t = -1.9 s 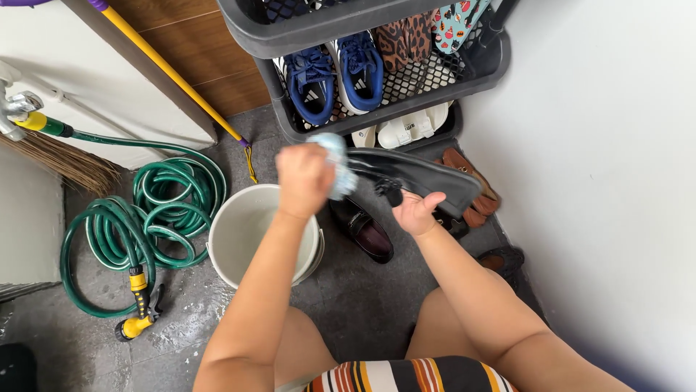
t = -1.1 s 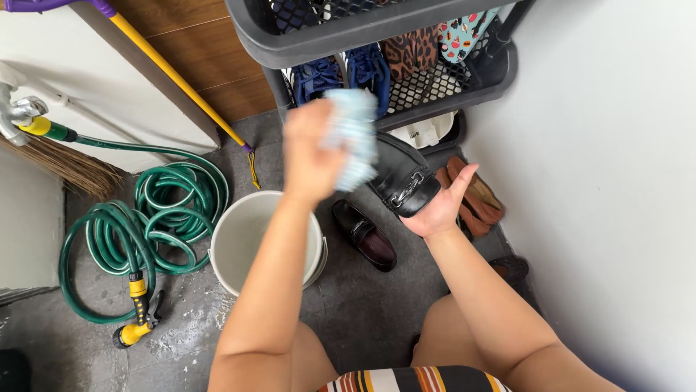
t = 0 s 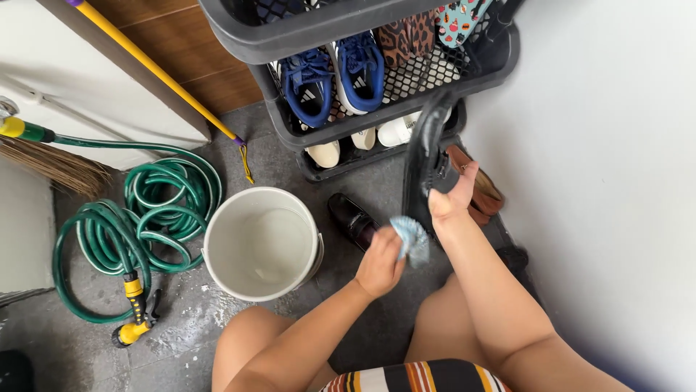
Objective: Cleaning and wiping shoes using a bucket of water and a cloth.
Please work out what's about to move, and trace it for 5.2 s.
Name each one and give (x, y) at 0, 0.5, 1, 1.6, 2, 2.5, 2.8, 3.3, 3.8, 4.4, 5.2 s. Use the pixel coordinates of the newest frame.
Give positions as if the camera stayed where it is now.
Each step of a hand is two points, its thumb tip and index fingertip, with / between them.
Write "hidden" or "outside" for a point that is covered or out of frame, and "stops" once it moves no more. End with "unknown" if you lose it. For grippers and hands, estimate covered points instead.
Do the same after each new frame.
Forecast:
light blue cloth: (411, 238) (412, 229) (400, 216) (406, 212) (419, 138) (382, 170) (370, 221) (336, 159) (366, 191) (366, 149) (384, 175)
black leather loafer: (426, 166) (434, 161) (434, 163) (444, 163) (426, 186) (404, 162) (413, 170) (395, 184) (397, 155) (389, 171) (378, 195)
left hand: (400, 257)/(404, 234) (413, 246)/(407, 224) (393, 227)/(401, 214) (407, 229)/(407, 214) (417, 171)/(428, 146) (404, 193)/(414, 174) (364, 229)/(371, 223) (348, 184)/(350, 158) (376, 206)/(365, 182) (365, 150)/(362, 126) (382, 212)/(393, 164)
right hand: (474, 159)/(430, 143) (475, 162)/(436, 144) (472, 167)/(430, 149) (469, 162)/(444, 146) (474, 164)/(416, 148) (458, 165)/(397, 166) (478, 161)/(401, 142) (453, 170)/(380, 153) (455, 154)/(401, 142) (447, 165)/(390, 152) (421, 165)/(374, 166)

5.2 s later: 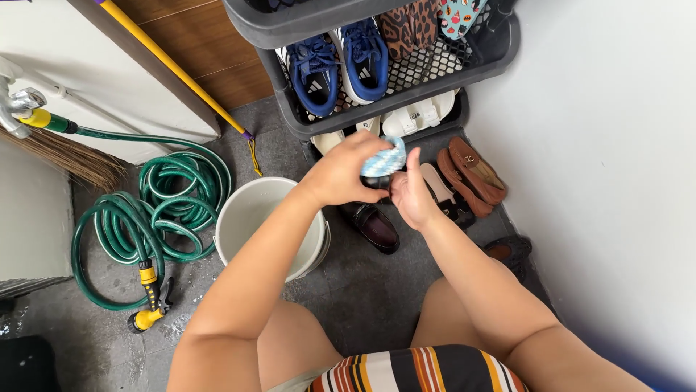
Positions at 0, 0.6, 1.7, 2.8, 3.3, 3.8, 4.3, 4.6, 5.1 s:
light blue cloth: (384, 159) (346, 171) (377, 216) (332, 208) (335, 207) (315, 197) (299, 196) stops
black leather loafer: (378, 181) (394, 172) (430, 157) (407, 184) (407, 202) (408, 202) (393, 204) (403, 210) (207, 263)
black leather loafer: (371, 224) (371, 224) (371, 224) (371, 224) (371, 224) (347, 205) (286, 186) (30, 233) hidden
left hand: (382, 195)/(392, 148) (350, 172)/(348, 166) (380, 226)/(382, 216) (327, 196)/(330, 195) (321, 191)/(323, 197) (302, 195)/(299, 195) (306, 204)/(288, 197) (317, 271)/(298, 263) outside
right hand: (420, 150)/(374, 153) (459, 144)/(393, 144) (476, 130)/(452, 122) (417, 228)/(418, 223) (388, 236)/(405, 216) (396, 222)/(405, 216) (388, 228)/(394, 226) (401, 241)/(409, 238) (252, 335)/(277, 301)

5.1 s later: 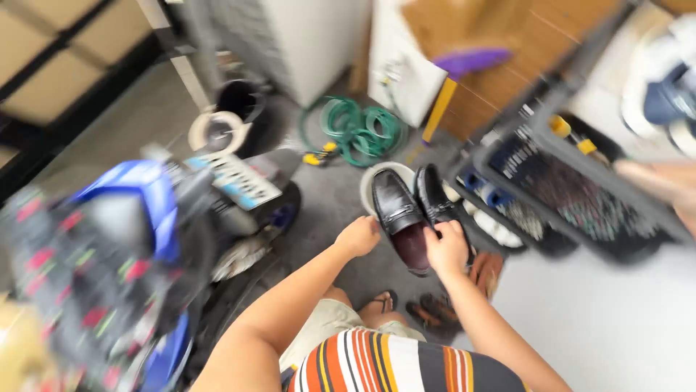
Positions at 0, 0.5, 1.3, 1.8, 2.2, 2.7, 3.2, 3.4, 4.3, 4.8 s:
black leather loafer: (437, 203) (251, 104) (383, 177) (542, 270) (555, 258) (518, 225) (483, 216) (498, 230) (621, 347) (547, 345)
black leather loafer: (403, 219) (110, 194) (212, 210) outside outside (575, 174) (553, 172) (547, 160) stops
dark gray floral cloth: (82, 278) (77, 234) (304, 120) (428, 189) (431, 204) (409, 195) (407, 187) (402, 188) (576, 280) (596, 260)
left hand: (375, 230)/(374, 225) (98, 205)/(56, 195) (318, 160)/(290, 121) (460, 155)/(443, 152) (474, 176)/(459, 172) (454, 167)/(439, 162) (457, 161)/(444, 158) (453, 162)/(439, 159) (608, 317)/(640, 293) (665, 360)/(692, 322)
right hand: (427, 226)/(436, 227) (274, 150)/(284, 146) (336, 191)/(344, 184) (509, 289)/(519, 296) (528, 265)/(534, 274) (512, 194)/(516, 200) (535, 197)/(530, 189) (539, 212)/(538, 200) (648, 368)/(629, 320) (505, 307)/(511, 301)

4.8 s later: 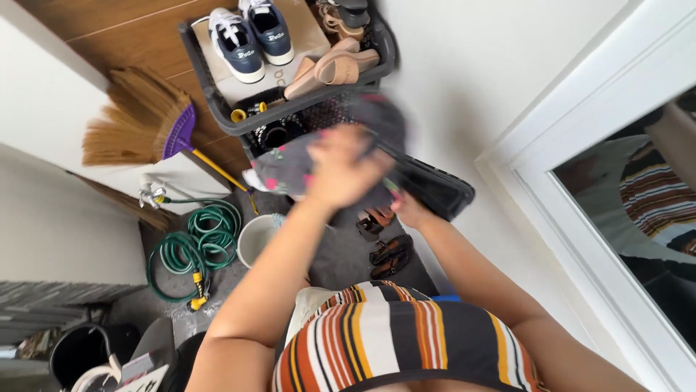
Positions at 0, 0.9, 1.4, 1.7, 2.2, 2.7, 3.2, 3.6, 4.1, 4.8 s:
black leather loafer: (430, 185) (376, 161) (314, 133) (324, 131) (339, 135) (376, 139) (352, 115) (350, 124) (335, 146) (317, 133)
dark gray floral cloth: (337, 152) (325, 145) (299, 132) (250, 213) (266, 141) (343, 187) (328, 182) (326, 171) (311, 195) (291, 189)
left hand: (383, 166)/(368, 138) (318, 162)/(330, 142) (316, 158)/(315, 143) (259, 172)/(269, 166) (254, 136)/(261, 127) (321, 170)/(321, 161) (357, 213)/(336, 172) (342, 205)/(322, 167) (305, 188)/(310, 180) (275, 190)/(286, 185)
right hand: (392, 200)/(393, 192) (308, 148)/(297, 136) (360, 120)/(311, 121) (393, 126)/(344, 117) (404, 132)/(353, 126) (399, 132)/(383, 130) (381, 129)/(369, 123) (376, 149)/(366, 147) (338, 152)/(347, 139) (326, 139)/(318, 149)

